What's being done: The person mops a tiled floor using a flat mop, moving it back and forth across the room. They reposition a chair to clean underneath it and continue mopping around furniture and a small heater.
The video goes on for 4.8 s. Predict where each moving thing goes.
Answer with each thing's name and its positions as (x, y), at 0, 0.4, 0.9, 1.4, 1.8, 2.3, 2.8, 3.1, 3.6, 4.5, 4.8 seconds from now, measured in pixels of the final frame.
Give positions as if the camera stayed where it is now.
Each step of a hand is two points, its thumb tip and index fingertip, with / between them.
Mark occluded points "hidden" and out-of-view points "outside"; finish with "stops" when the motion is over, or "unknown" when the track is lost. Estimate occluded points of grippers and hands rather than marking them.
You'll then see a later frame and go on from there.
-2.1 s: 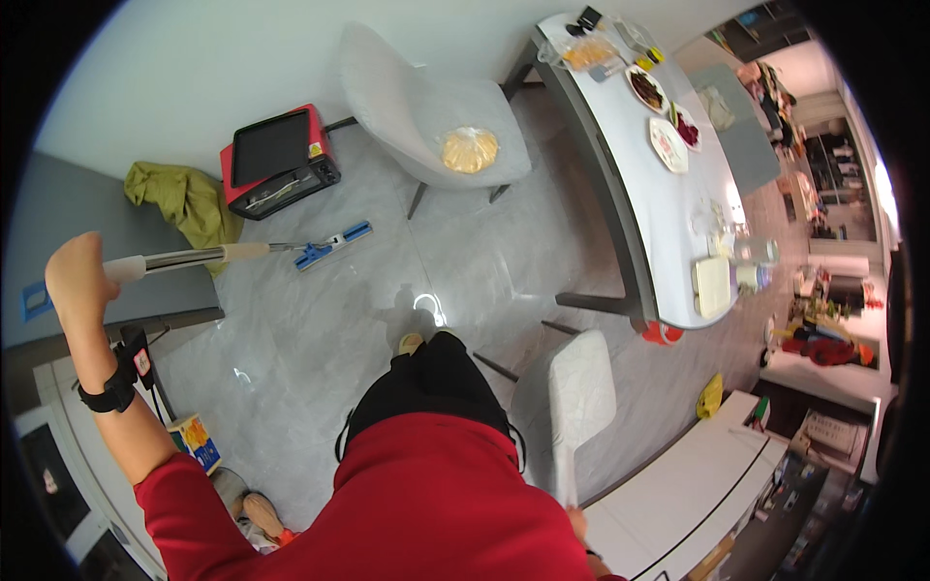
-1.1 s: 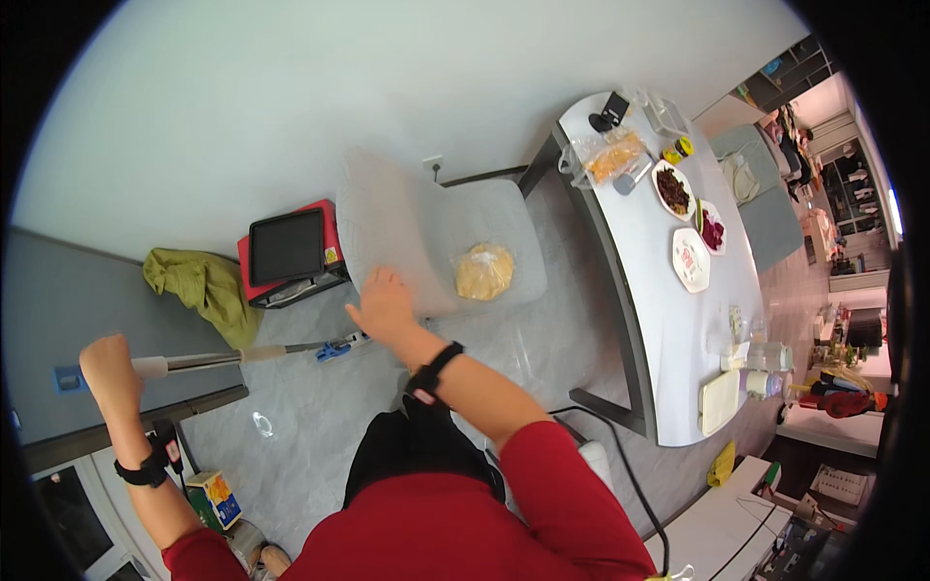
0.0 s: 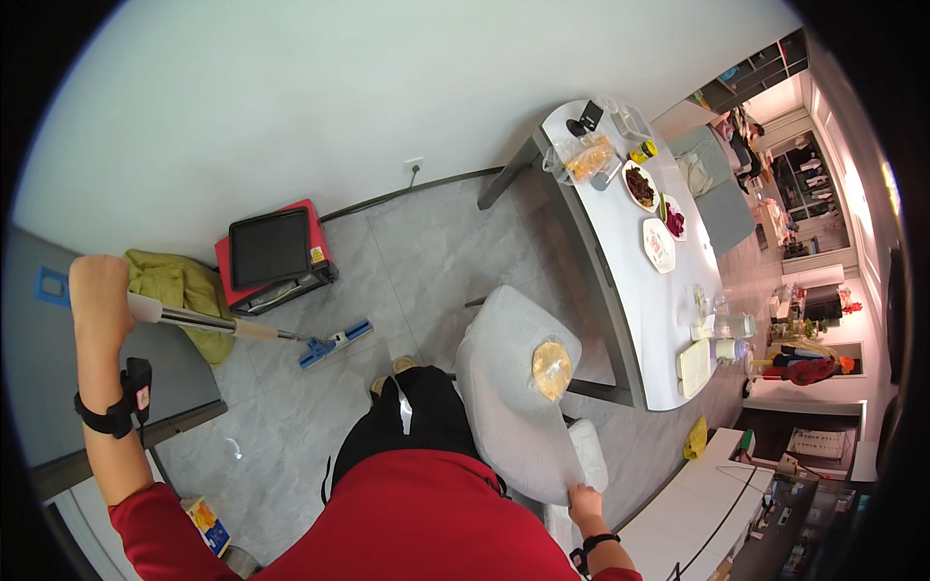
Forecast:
blue sponge mop with metal handle: (254, 331) (275, 326) (360, 297) (355, 275) (406, 239) (400, 231) (357, 290) (397, 272) (367, 293) (362, 379) (381, 367)
gray covered chair with bagged flatbread on its seat: (516, 385) (534, 407) (539, 389) stops
left hand: (114, 307)/(114, 295) (124, 303)/(125, 288) (214, 253)/(215, 247) (140, 337)/(138, 284) (238, 313)/(229, 310) (249, 312)/(240, 308) (244, 417)/(232, 419) (283, 400)/(274, 401) (292, 445)/(282, 450) (279, 475)/(271, 480) (318, 484)/(311, 490)
right hand: (575, 502)/(575, 495) (584, 513)/(584, 509) (399, 360)/(399, 369) (352, 273)/(345, 279) (389, 254)/(389, 259) (387, 243)/(388, 246) (335, 315)/(335, 320) (381, 289)/(380, 290) (357, 314)/(356, 320) (351, 416)/(356, 425) (367, 399)/(367, 403)

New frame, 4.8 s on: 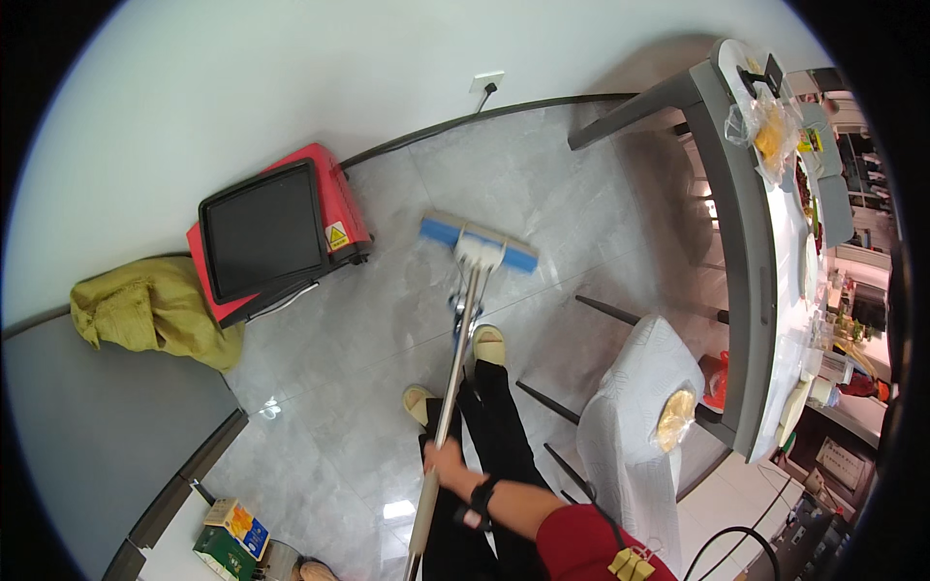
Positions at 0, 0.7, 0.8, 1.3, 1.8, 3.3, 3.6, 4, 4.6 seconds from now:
blue sponge mop with metal handle: (449, 404) (408, 449) (396, 470) (511, 317) (404, 433) (527, 368) (525, 368) (401, 407) (595, 312)
right hand: (428, 443)/(429, 451) (387, 507)/(393, 513) (376, 532)/(384, 534) (498, 324)/(497, 333) (372, 478)/(375, 488) (529, 338)/(526, 350) (530, 334)/(525, 345) (370, 469)/(372, 474) (597, 277)/(596, 281)

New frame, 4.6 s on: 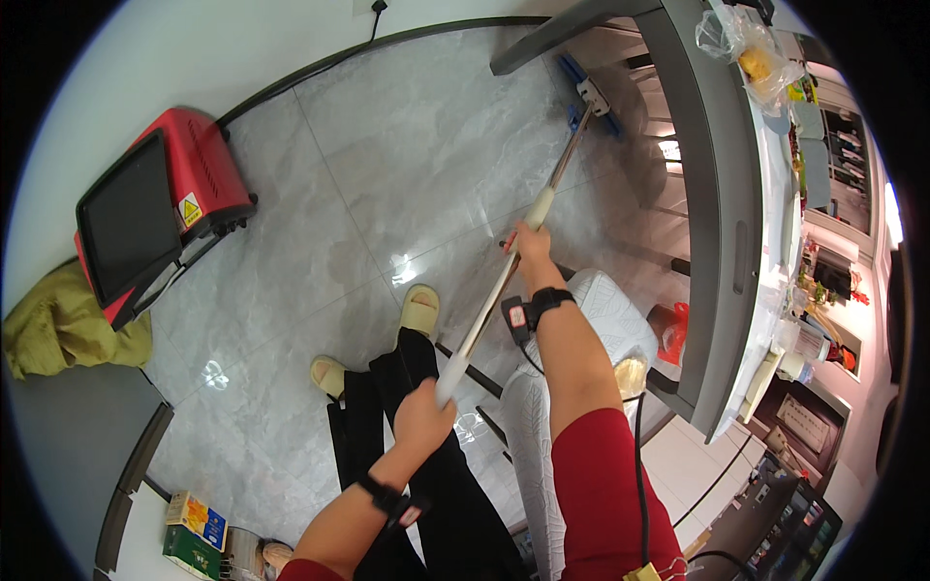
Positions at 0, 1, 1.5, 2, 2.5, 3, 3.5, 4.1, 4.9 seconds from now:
blue sponge mop with metal handle: (511, 267) (367, 360) (446, 370) (449, 360) (448, 343) (452, 338) (446, 346) (431, 361) (437, 343)
left hand: (450, 399)/(436, 395) outside outside outside/(331, 580) outside/(328, 580) outside/(334, 576) outside/(337, 578) outside outside/(313, 577)
right hand: (517, 221)/(517, 227) (331, 398)/(334, 404) (414, 390)/(422, 399) (423, 370)/(435, 383) (419, 357)/(428, 367) (428, 348)/(438, 359) (428, 351)/(441, 362) (408, 374)/(421, 386) (416, 349)/(428, 362)

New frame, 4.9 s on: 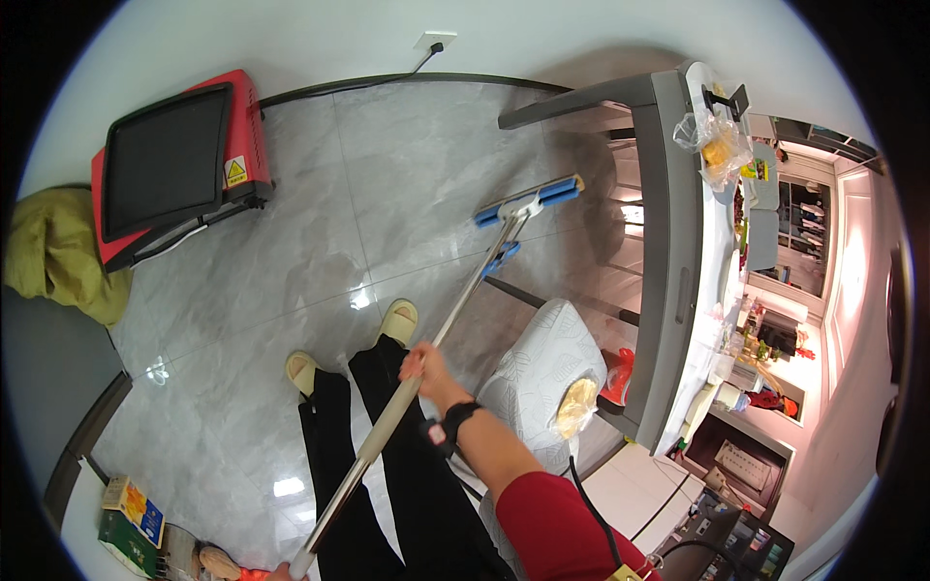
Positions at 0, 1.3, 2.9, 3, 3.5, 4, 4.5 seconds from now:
blue sponge mop with metal handle: (437, 338) (489, 276) (337, 361) (297, 378) (459, 325) (340, 374) (382, 390)
left hand: (304, 577)/(288, 567) (413, 414)/(394, 411) outside outside (350, 493)/(338, 494) outside outside
right hand: (412, 346)/(421, 358) (492, 250)/(492, 254) (318, 369)/(321, 378) (262, 428)/(265, 440) (470, 288)/(465, 300) (314, 382)/(320, 393) (352, 417)/(354, 427)

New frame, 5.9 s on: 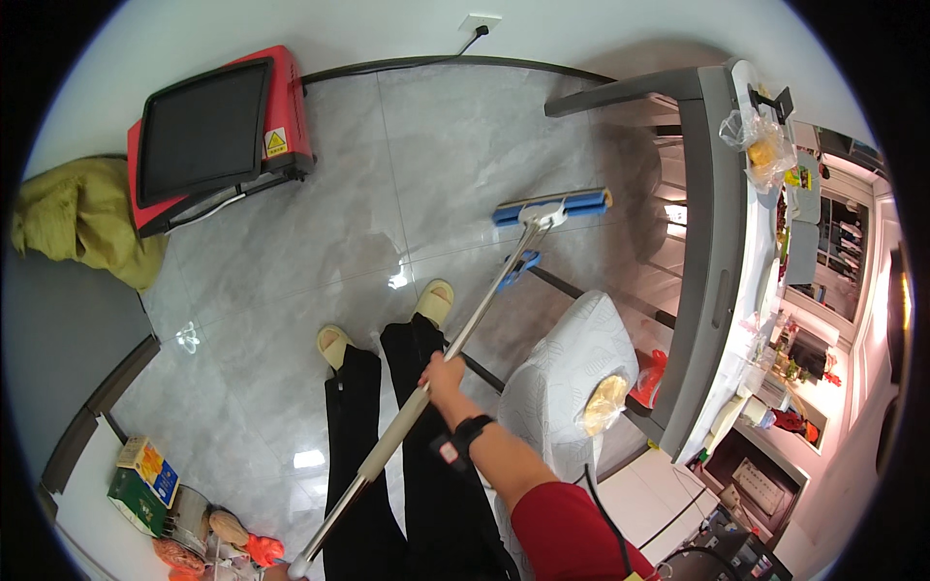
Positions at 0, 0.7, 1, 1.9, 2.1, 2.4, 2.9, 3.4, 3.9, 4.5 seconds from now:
blue sponge mop with metal handle: (458, 344) (483, 311) (444, 355) (323, 374) (373, 351) (451, 294) (323, 413) (450, 313) (327, 384) (403, 239)
left hand: (305, 574)/(296, 563) (314, 563)/(302, 549) outside outside outside (346, 513)/(333, 516) outside (351, 524)/(338, 525) outside (272, 428)/(260, 433)
right hand: (435, 350)/(435, 361) (463, 315)/(461, 327) (407, 378)/(415, 386) (290, 417)/(294, 426) (347, 370)/(354, 376) (455, 260)/(454, 271) (306, 474)/(311, 477) (455, 274)/(453, 282) (300, 430)/(303, 434) (421, 206)/(418, 214)

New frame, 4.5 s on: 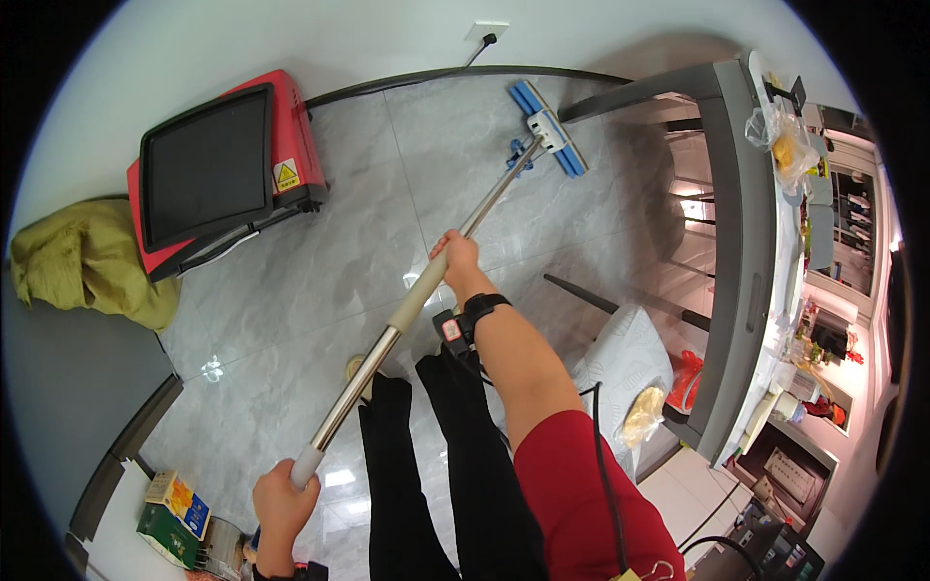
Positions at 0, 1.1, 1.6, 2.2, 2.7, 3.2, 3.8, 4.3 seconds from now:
blue sponge mop with metal handle: (434, 272) (479, 340) (379, 388) (408, 225) (438, 123) (550, 81) (508, 64) (466, 67)
left hand: (313, 478)/(300, 483) (380, 543)/(368, 542) outside (234, 524)/(222, 519) (148, 371)/(137, 359) (321, 164)/(313, 157) (197, 138)/(186, 128) (110, 163)/(104, 157)
right hand: (448, 231)/(445, 240) (479, 305)/(478, 312) (344, 426)/(351, 432) (372, 236)/(390, 253) (445, 105)/(462, 120) (557, 83)/(569, 95) (511, 69)/(520, 81) (470, 71)/(479, 77)

